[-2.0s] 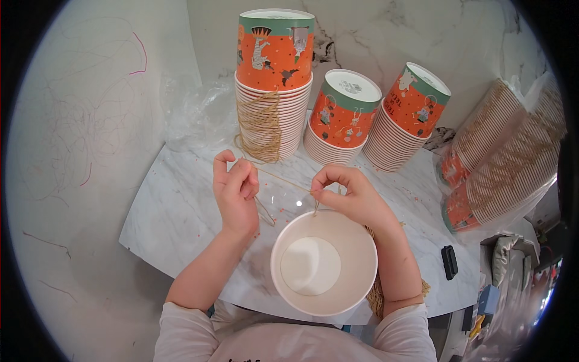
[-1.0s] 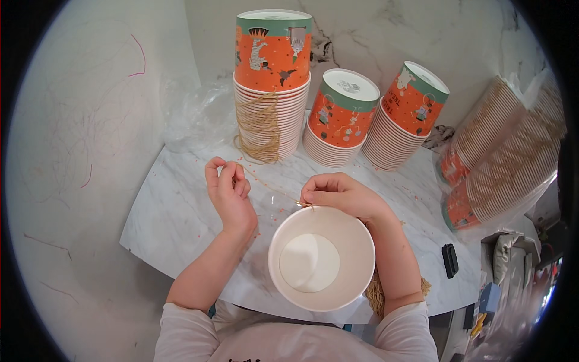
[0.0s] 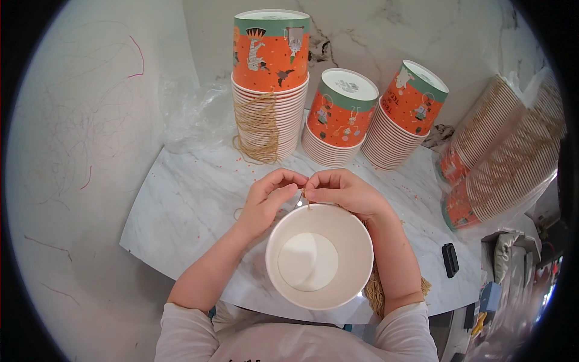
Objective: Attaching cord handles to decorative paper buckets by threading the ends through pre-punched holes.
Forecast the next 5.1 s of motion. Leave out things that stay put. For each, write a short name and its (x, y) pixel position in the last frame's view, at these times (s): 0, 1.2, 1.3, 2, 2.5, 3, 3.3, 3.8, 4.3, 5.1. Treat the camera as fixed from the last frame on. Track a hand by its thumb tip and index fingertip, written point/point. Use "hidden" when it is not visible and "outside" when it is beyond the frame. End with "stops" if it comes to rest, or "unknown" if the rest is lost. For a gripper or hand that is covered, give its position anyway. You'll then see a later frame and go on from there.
orange paper bucket: (318, 256) (317, 255) (316, 256) (313, 252) (311, 255) (313, 255) (310, 238) (305, 215) (322, 225) (322, 225)
tan twine cord: (302, 194) (303, 193) (301, 193) (293, 184) (298, 189) (317, 170) (335, 161) (326, 165) (351, 203) (341, 207)
left hand: (292, 189)/(303, 182) (297, 183)/(296, 182) (297, 183)/(296, 182) (285, 176)/(285, 176) (295, 183)/(293, 177) (299, 187)/(297, 182) (283, 175)/(280, 172) (261, 161)/(260, 156) (332, 216)/(333, 179) (323, 210)/(329, 203)
right hand: (308, 196)/(308, 198) (304, 187)/(302, 193) (302, 188)/(300, 193) (306, 197)/(303, 197) (302, 174)/(289, 191) (368, 139)/(362, 141) (428, 131)/(422, 132) (418, 154)/(409, 168) (361, 208)/(363, 204) (360, 217)/(361, 210)

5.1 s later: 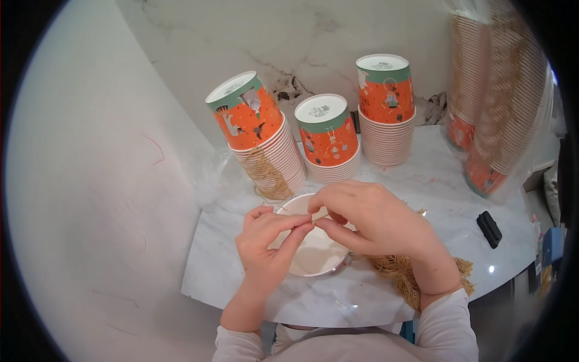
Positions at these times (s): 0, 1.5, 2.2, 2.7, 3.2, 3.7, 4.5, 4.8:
orange paper bucket: (312, 240) (314, 215) (308, 216) (311, 221) (318, 229) (309, 237) (315, 277) (320, 275)
tan twine cord: (313, 220) (300, 226) (294, 228) (297, 228) (299, 227) (301, 225) (311, 230) (301, 222)
left hand: (306, 226)/(306, 219) (311, 247)/(292, 223) (313, 250)/(292, 226) (286, 241)/(297, 226) (302, 233)/(309, 227) (297, 235)/(293, 231) (304, 224)/(303, 221) (296, 213)/(293, 211)
right hand: (326, 223)/(328, 217) (313, 234)/(310, 226) (314, 241)/(308, 230) (316, 235)/(308, 229) (319, 233)/(309, 227) (321, 221)/(314, 214) (320, 233)/(322, 222) (305, 227)/(310, 217)

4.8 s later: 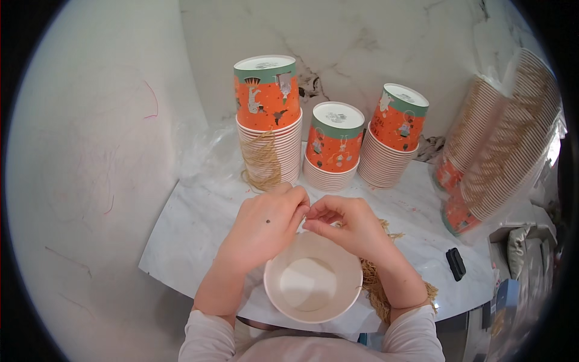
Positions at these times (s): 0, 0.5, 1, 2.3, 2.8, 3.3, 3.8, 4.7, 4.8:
orange paper bucket: (313, 276) (316, 262) (314, 259) (312, 268) (321, 272) (316, 259) (314, 253) stops
tan twine cord: (305, 219) (316, 204) (299, 228) (249, 248) (282, 233) (284, 250) (274, 252) (293, 233) (294, 233)
left hand: (303, 209)/(300, 207) (306, 201)/(308, 197) (274, 228)/(279, 217) (245, 226)/(257, 225) (288, 229)/(293, 206) (289, 192)/(292, 180) (283, 212)/(284, 203) (307, 203)/(305, 197) (307, 202)/(304, 197)
right hand: (308, 225)/(312, 217) (311, 205)/(305, 201) (308, 226)/(309, 221) (307, 248)/(307, 244) (305, 228)/(304, 224) (320, 192)/(318, 190) (315, 193)/(316, 192) (322, 195)/(321, 191) (321, 196)/(320, 192)

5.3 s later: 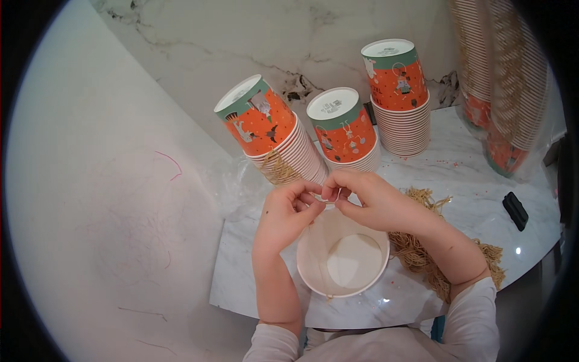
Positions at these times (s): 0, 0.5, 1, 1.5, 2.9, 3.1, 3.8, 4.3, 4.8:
orange paper bucket: (343, 252) (338, 257) (336, 256) (333, 251) (332, 252) (333, 251) (333, 233) (345, 239) (338, 239)
tan twine cord: (324, 231) (319, 239) (319, 239) (312, 239) (310, 240) (308, 240) (327, 188) (316, 230) (324, 182)
left hand: (320, 205)/(319, 198) (318, 206)/(320, 201) (315, 198)/(316, 196) (320, 201)/(322, 198) (329, 201)/(330, 197) (328, 199)/(325, 198) (324, 187)/(319, 185) (326, 181)/(321, 176) (323, 183)/(320, 179)
right hand: (337, 202)/(332, 198) (333, 215)/(335, 209) (326, 208)/(332, 204) (335, 204)/(339, 197) (339, 207)/(341, 199) (338, 204)/(340, 193) (340, 197)/(342, 187) (338, 179)/(338, 176) (333, 181)/(333, 177)

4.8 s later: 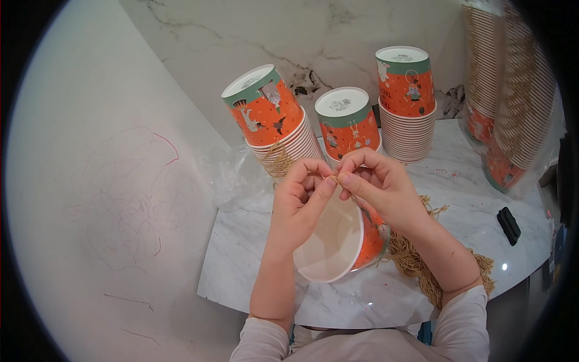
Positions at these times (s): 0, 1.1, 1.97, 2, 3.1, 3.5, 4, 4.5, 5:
orange paper bucket: (342, 237) (341, 239) (337, 243) (337, 243) (338, 240) (339, 239) (337, 237) (335, 241) (333, 246)
tan twine cord: (333, 178) (316, 232) (315, 227) (315, 227) (328, 194) (326, 195) (307, 224) (306, 232) (321, 208)
left hand: (332, 179)/(329, 175) (326, 184)/(323, 181) (328, 190)/(330, 189) (328, 190)/(330, 189) (325, 192)/(322, 194) (319, 192)/(317, 192) (315, 197)/(310, 200) (313, 203)/(308, 206) (315, 206)/(309, 209)
right hand: (342, 178)/(341, 174) (340, 184)/(334, 178) (340, 189)/(338, 185) (339, 190)/(337, 185) (336, 195)/(332, 189) (331, 204)/(324, 185) (337, 198)/(339, 195) (336, 201)/(341, 195) (336, 211)/(335, 204)

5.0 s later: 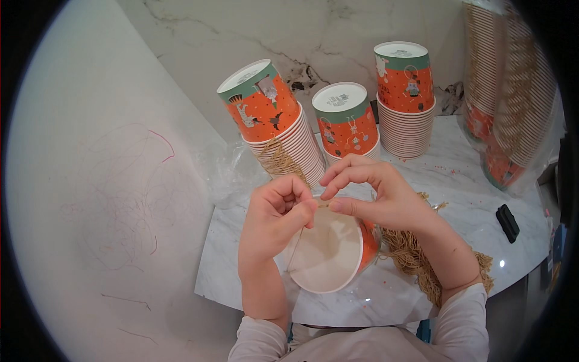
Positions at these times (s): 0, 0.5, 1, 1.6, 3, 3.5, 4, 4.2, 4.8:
tan twine cord: (318, 205) (337, 219) (329, 209) (309, 200) (320, 201) (310, 209) (305, 211) (304, 209) (316, 197)
left hand: (313, 203)/(307, 207) (323, 209)/(317, 208) (327, 205)/(320, 192) (284, 196)/(273, 184) (321, 203)/(313, 198) (305, 212)/(297, 208) (298, 210)/(292, 210) (300, 202)/(292, 207) (327, 214)/(314, 189)
right hand: (334, 208)/(333, 201) (334, 213)/(330, 208) (337, 216)/(334, 214) (342, 203)/(343, 202) (330, 197)/(333, 194) (319, 205)/(321, 202) (314, 218)/(315, 210) (313, 217)/(317, 208) (326, 199)/(323, 196)

